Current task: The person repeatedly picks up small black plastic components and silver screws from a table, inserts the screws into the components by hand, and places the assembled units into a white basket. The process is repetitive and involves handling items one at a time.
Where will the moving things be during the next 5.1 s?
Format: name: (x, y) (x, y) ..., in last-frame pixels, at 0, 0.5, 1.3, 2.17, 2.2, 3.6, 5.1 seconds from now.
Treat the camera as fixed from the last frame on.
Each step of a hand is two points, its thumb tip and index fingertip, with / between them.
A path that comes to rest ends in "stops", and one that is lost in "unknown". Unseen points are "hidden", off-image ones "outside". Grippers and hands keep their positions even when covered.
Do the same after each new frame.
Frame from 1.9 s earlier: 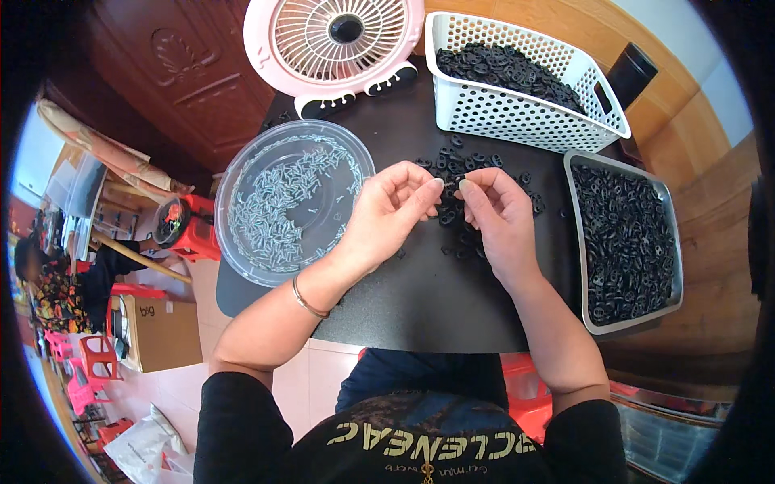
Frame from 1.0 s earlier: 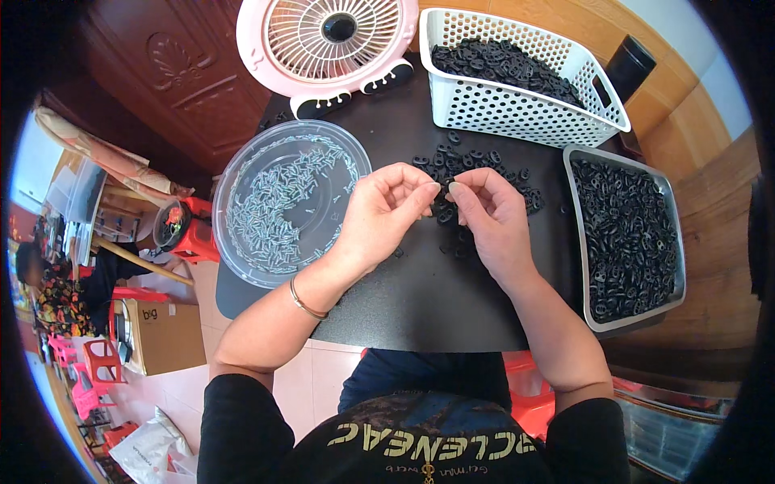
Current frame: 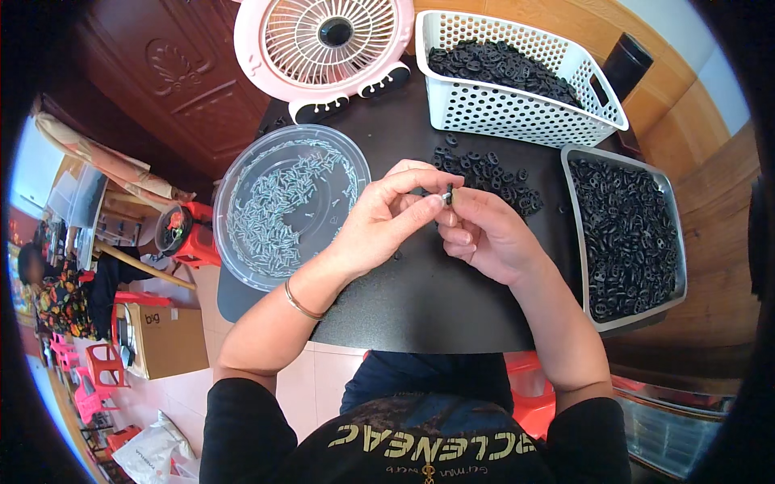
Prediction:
left hand: (440, 202)/(455, 181) (430, 192)/(429, 186) (432, 196)/(434, 187) (427, 187)/(431, 178) (427, 187)/(430, 178) (430, 192)/(428, 181) (426, 223)/(432, 208)
right hand: (462, 191)/(450, 207) (457, 189)/(451, 180) (457, 195)/(459, 189) (455, 193)/(450, 182) (455, 194)/(450, 183) (451, 199)/(454, 192) (461, 186)/(453, 171)

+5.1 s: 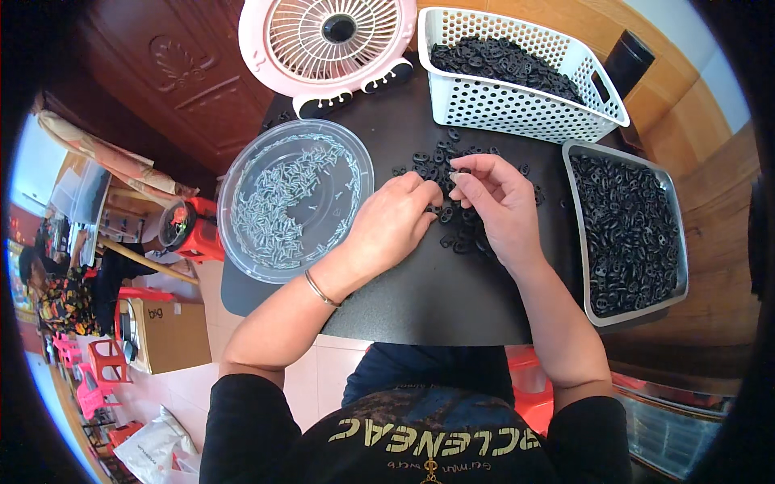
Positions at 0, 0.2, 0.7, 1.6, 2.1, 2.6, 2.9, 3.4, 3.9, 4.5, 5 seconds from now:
black oval plastic component: hidden (434, 209) (448, 188) (442, 185) (433, 174) stops
left hand: (429, 216)/(434, 201) (428, 217)/(436, 202) (440, 199)/(444, 185) (429, 179)/(437, 169) (426, 180)/(427, 162) stops

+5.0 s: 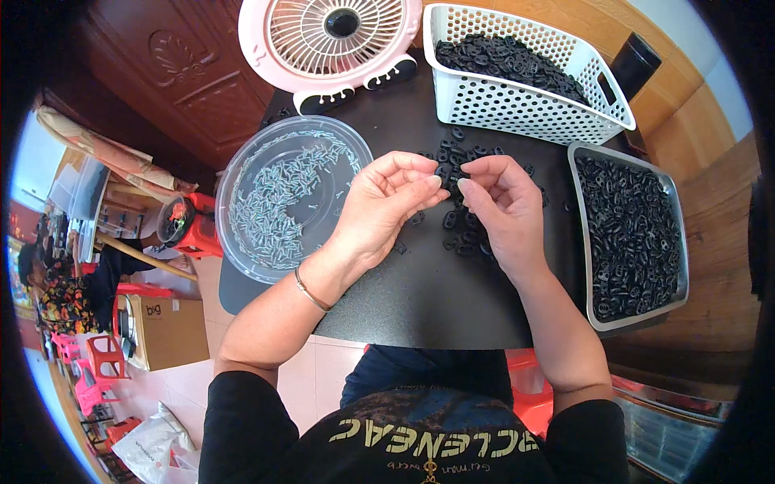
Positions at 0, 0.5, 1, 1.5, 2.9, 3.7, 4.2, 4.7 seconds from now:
black oval plastic component: (463, 178) (460, 178) (457, 180) (451, 182) (453, 190) (446, 195) stops
black oval plastic component: (442, 173) (445, 175) (447, 178) (443, 180) (451, 187) (446, 191) stops
left hand: (431, 179)/(432, 166) (432, 182)/(433, 168) (434, 186)/(435, 173) (429, 181)/(435, 170) (437, 184)/(440, 187) stops
right hand: (464, 186)/(467, 170) (462, 187)/(465, 171) (459, 190)/(464, 173) (452, 198)/(455, 172) (440, 208)/(449, 177) stops

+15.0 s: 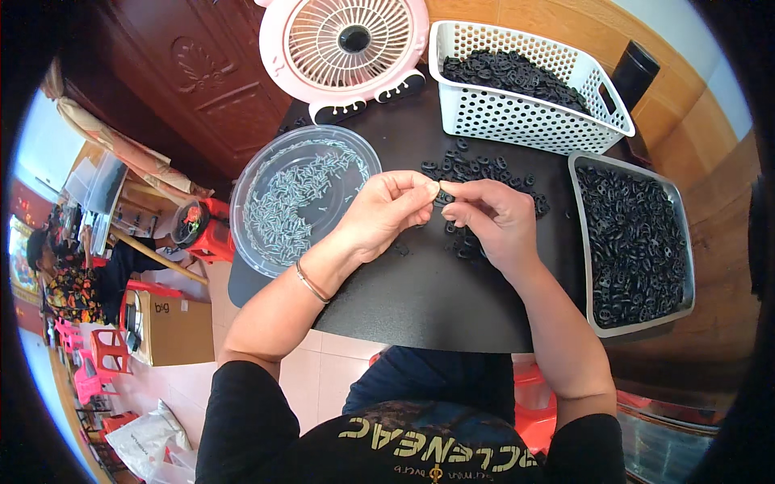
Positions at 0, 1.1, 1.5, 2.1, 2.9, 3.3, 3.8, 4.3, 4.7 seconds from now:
left hand: (432, 188)/(437, 195) (434, 181)/(437, 191) (435, 185)/(437, 194) (435, 186)/(437, 196) (437, 192)/(437, 199) (438, 199)/(431, 208) (433, 189)/(442, 212) (434, 185)/(430, 217) (431, 177)/(436, 209)

